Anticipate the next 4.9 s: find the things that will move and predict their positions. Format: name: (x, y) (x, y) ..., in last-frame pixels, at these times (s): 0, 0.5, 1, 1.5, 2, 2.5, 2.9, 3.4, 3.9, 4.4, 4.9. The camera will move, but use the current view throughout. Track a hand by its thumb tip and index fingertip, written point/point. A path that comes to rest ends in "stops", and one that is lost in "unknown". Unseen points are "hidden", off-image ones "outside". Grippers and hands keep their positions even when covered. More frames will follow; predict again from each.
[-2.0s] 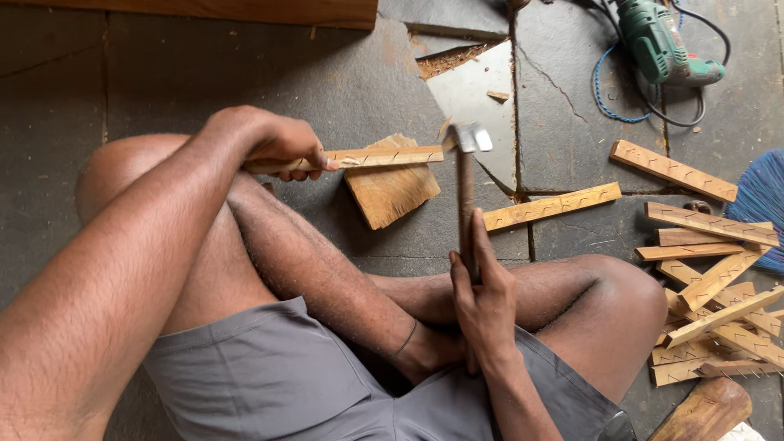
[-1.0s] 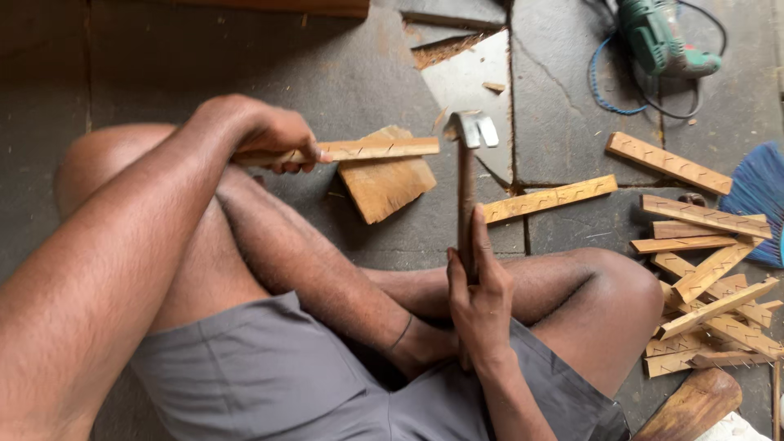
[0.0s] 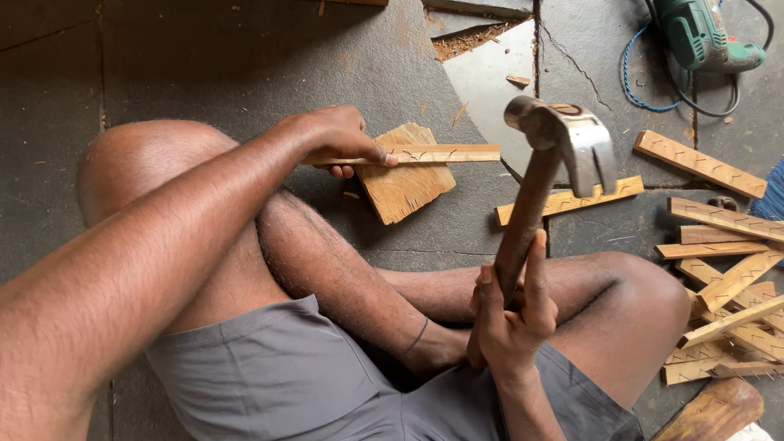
claw hammer with wooden handle: (524, 220) (487, 220) (478, 231) (507, 223) (508, 226) (513, 214) (499, 216) (484, 227) (518, 218) (483, 228) (479, 225)
thin wooden strip with nails: (404, 154) (403, 155) (406, 149) (430, 153) (432, 146) (436, 143) (434, 145) (427, 144) (458, 147) (458, 148) (454, 140)
left hand: (388, 167)/(357, 168) (393, 165)/(356, 164) (378, 173)/(341, 156) (376, 169)/(384, 133) (382, 167)/(393, 136) (385, 163)/(393, 135) (387, 161)/(394, 129) (379, 161)/(391, 133) (388, 159)/(389, 136) stops
right hand: (490, 270)/(542, 235) (467, 260)/(503, 211) (464, 260)/(495, 211) (481, 260)/(528, 216) (482, 270)/(531, 228) (486, 263)/(533, 223) (481, 258)/(518, 213) (468, 256)/(504, 204) (488, 263)/(541, 217) (471, 258)/(502, 199) (467, 259)/(494, 204)

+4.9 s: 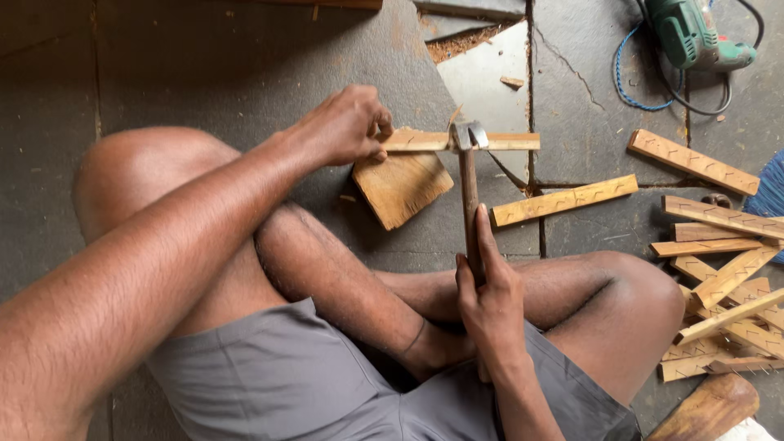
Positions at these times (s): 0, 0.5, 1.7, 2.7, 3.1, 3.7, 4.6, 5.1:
claw hammer with wooden handle: (473, 227) (470, 228) (460, 221) (473, 224) (514, 223) (504, 196) (485, 210) (528, 246)
thin wooden strip with nails: (447, 142) (447, 146) (485, 144) (457, 146) (486, 141) (494, 130) (501, 129) (523, 96)
left hand: (383, 161)/(379, 142) (386, 160)/(385, 143) (417, 157)/(412, 139) (394, 153)/(391, 142) (418, 156)/(409, 143) (430, 157)/(417, 141) (433, 148)/(421, 136) (474, 92)/(473, 81)
right hand: (462, 261)/(488, 206) (459, 262)/(487, 204) (451, 257)/(478, 202) (460, 255)/(492, 202) (486, 263)/(538, 217) (478, 249)/(525, 194) (468, 248)/(503, 192) (511, 252)/(553, 223)

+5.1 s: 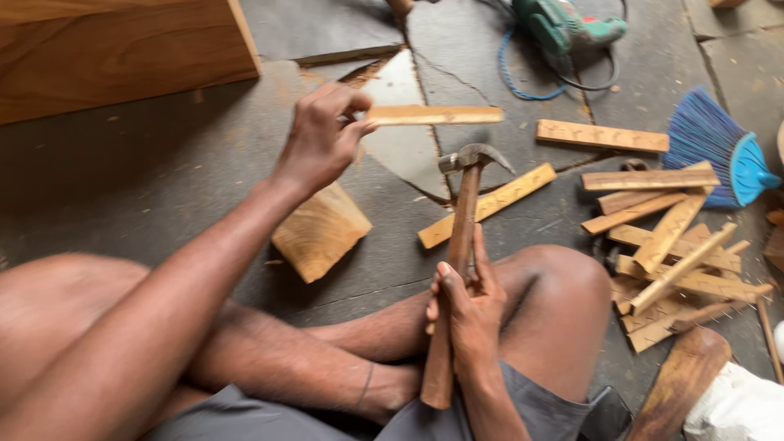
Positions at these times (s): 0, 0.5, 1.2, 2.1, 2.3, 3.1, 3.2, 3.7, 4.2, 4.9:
claw hammer with wooden handle: (458, 257) (525, 255) (424, 255) (401, 246) (401, 258) (424, 243) (418, 244) (392, 258) (385, 259) (399, 255)
thin wooden strip with nails: (423, 115) (543, 120) stops
yellowish wooden strip with nails: (488, 205) (488, 205) (303, 216) (277, 216) (282, 212) (300, 211) (308, 204) stops
left hand: (371, 127)/(367, 117) (477, 188)/(465, 167) (253, 254)/(260, 219) (256, 240)/(261, 218) (258, 239)/(261, 219) (285, 235)/(296, 196) (290, 233)/(296, 199) (287, 230)/(301, 193) (287, 229)/(302, 196) (288, 230)/(300, 199)
right hand: (442, 269)/(478, 228) (517, 253)/(561, 235) (410, 290)/(446, 232) (397, 287)/(413, 231) (399, 298)/(404, 239) (410, 301)/(444, 251) (405, 301)/(435, 252) (390, 287)/(400, 231) (384, 291)/(392, 234) (398, 293)/(412, 242)

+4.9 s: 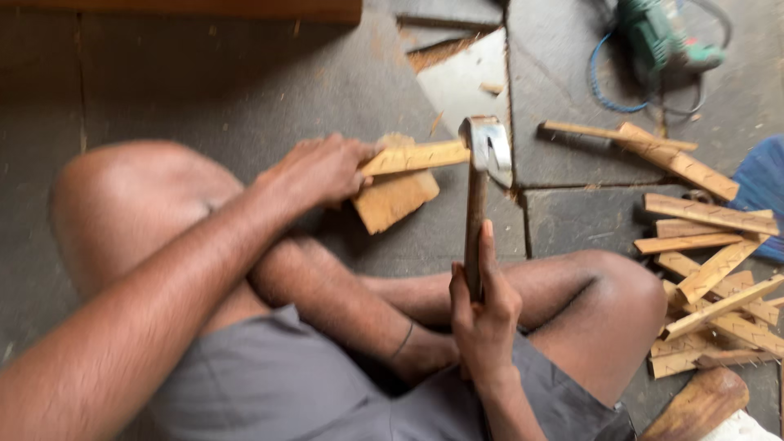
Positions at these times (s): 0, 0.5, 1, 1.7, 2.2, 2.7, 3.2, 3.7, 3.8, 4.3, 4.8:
claw hammer with wooden handle: (474, 230) (467, 237) (459, 241) (496, 230) (484, 234) (458, 232) (458, 234) (489, 234) (497, 235) (499, 240) (498, 242)
yellowish wooden strip with nails: (402, 159) (402, 160) (399, 162) (426, 157) (423, 155) (426, 154) (423, 160) (406, 162) (400, 164) (402, 161) (418, 147)
left hand: (365, 182)/(380, 156) (368, 183)/(382, 156) (364, 179)/(384, 151) (391, 182)/(388, 152) (393, 179)/(389, 153) (387, 180)/(383, 147) (385, 183)/(383, 154) (388, 197)/(345, 191) (380, 171)/(346, 180) (405, 208)/(374, 138) (385, 166)/(393, 139)
right hand: (462, 267)/(493, 220) (452, 269)/(482, 216) (447, 269)/(475, 215) (471, 274)/(518, 226) (463, 277)/(505, 233) (445, 263)/(476, 213) (443, 262)/(475, 213) (468, 259)/(513, 214) (475, 258)/(522, 216) stops

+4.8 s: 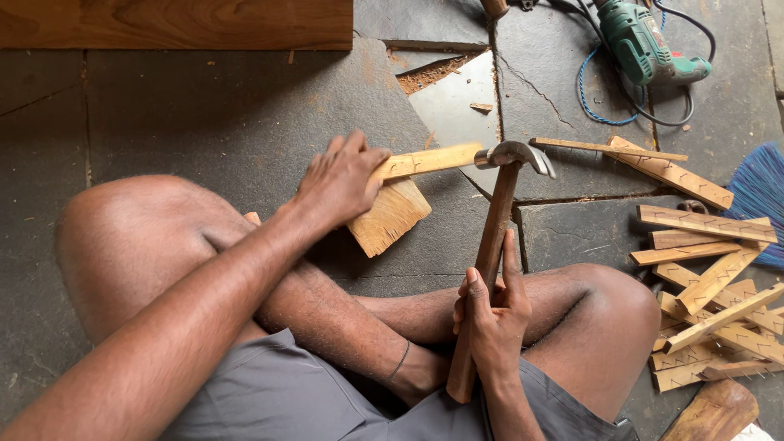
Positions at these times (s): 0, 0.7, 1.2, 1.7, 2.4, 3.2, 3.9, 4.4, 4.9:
claw hammer with wooden handle: (488, 252) (454, 236) (459, 232) (449, 232) (454, 213) (494, 234) (501, 235) (482, 236) (466, 229)
yellowish wooden strip with nails: (407, 164) (405, 164) (399, 158) (395, 157) (401, 156) (400, 160) (402, 137) (424, 164) (438, 165)
left hand: (376, 184)/(382, 157) (373, 188)/(378, 161) (375, 183)/(377, 155) (373, 180)/(375, 155) (377, 184)/(374, 159) (374, 190)/(396, 164) (348, 121)/(359, 117) (375, 166)/(386, 143) (389, 162)/(396, 139)
right hand: (469, 273)/(513, 231) (442, 268)/(470, 217) (448, 269)/(479, 224) (440, 272)/(465, 224) (439, 253)/(471, 207) (477, 249)/(521, 210) (481, 253)/(524, 215) (464, 267)/(506, 218) (449, 266)/(486, 216)

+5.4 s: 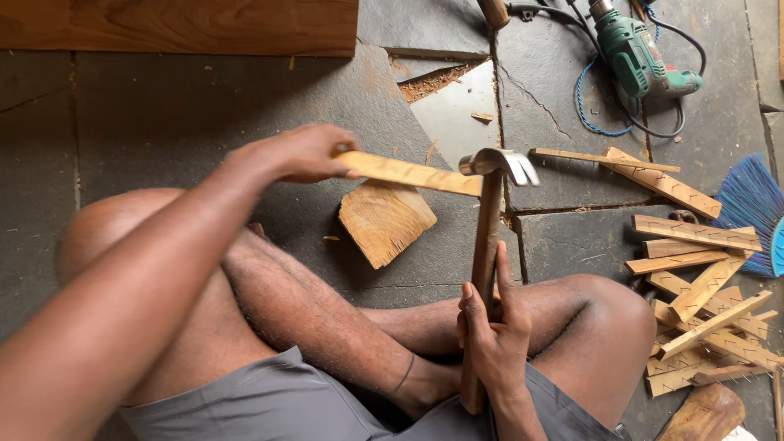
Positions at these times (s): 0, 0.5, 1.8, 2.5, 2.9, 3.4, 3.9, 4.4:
claw hammer with wooden handle: (484, 257) (470, 260) (492, 246) (471, 245) (466, 248) (483, 247) (469, 259) (495, 239)
yellowish wooden strip with nails: (410, 174) (343, 191) (352, 196) (345, 190) (348, 189) (351, 189) (376, 171) (376, 180)
left hand: (357, 180)/(356, 159) (312, 208)/(317, 197) (319, 209)/(324, 203) (319, 208)/(324, 201) (320, 206)/(327, 202) (321, 206)/(322, 206) (357, 194)/(351, 184) (352, 199)/(348, 189)
right hand: (466, 291)/(505, 245) (455, 295)/(487, 246) (475, 278)/(512, 226) (459, 275)/(490, 223) (453, 279)/(483, 229) (467, 283)/(502, 238) (455, 286)/(489, 237) (471, 287)/(516, 241)

